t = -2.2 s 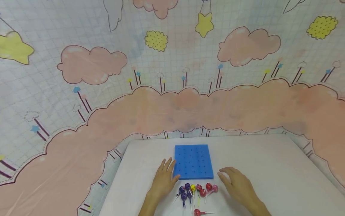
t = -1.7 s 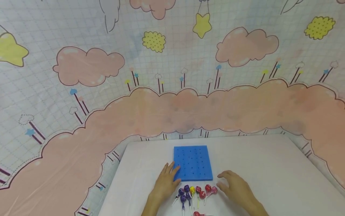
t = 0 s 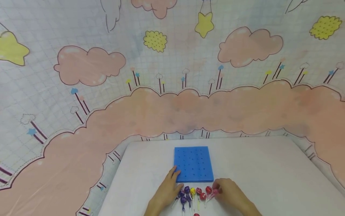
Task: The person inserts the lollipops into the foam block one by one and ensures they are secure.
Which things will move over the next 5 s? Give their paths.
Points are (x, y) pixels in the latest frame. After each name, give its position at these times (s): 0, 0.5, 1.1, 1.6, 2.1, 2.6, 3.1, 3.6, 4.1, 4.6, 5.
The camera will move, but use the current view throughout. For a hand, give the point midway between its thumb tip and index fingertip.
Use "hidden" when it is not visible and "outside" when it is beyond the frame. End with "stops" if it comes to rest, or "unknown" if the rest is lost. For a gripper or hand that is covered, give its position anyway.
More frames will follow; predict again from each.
pink lollipop: (215, 192) (215, 190) (214, 182) (213, 176) (211, 171) (210, 168) (209, 166) (209, 162) (208, 160) (207, 158) (207, 157)
right hand: (210, 192) (210, 191) (209, 182) (207, 176) (205, 171) (205, 168) (204, 165) (203, 161) (203, 159) (203, 158) (202, 157)

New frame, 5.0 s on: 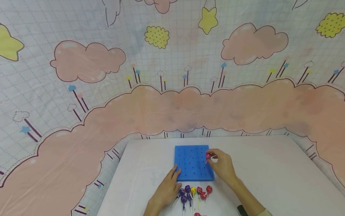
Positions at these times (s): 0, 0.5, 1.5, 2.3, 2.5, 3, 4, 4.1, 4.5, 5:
pink lollipop: (208, 157) (207, 155) (206, 150) (205, 147) (204, 146) (203, 145) stops
right hand: (203, 156) (202, 154) (201, 150) (200, 146) (200, 145) (198, 144) stops

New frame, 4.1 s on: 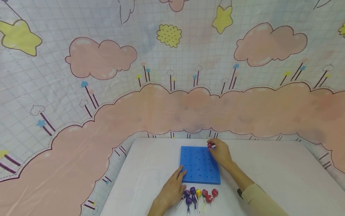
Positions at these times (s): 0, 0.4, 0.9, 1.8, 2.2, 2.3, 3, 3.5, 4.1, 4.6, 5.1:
right hand: (205, 145) (204, 145) (204, 145) (204, 144) (204, 144) (204, 145) (203, 153) (203, 165) (203, 180) (210, 193) (211, 194)

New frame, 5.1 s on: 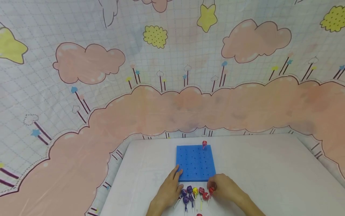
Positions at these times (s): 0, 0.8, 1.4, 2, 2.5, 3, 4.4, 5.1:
red lollipop: (212, 190) (213, 188) (211, 184) (208, 178) (208, 173) (208, 169) (208, 158) (207, 155)
right hand: (206, 191) (208, 190) (204, 187) (201, 180) (203, 174) (203, 171) (203, 158) (202, 155)

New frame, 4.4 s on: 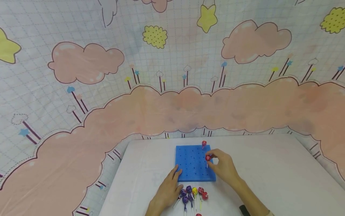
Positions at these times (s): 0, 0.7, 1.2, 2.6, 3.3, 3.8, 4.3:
red lollipop: (208, 158) (206, 156) (205, 152) (204, 147) (202, 144) stops
right hand: (203, 159) (201, 155) (200, 152) (199, 146) (197, 144) stops

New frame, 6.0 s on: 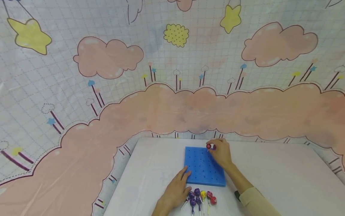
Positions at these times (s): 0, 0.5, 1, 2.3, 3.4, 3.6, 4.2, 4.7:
right hand: (204, 146) (205, 145) (205, 145) (212, 154) (207, 194) (207, 195) (209, 198) (213, 202)

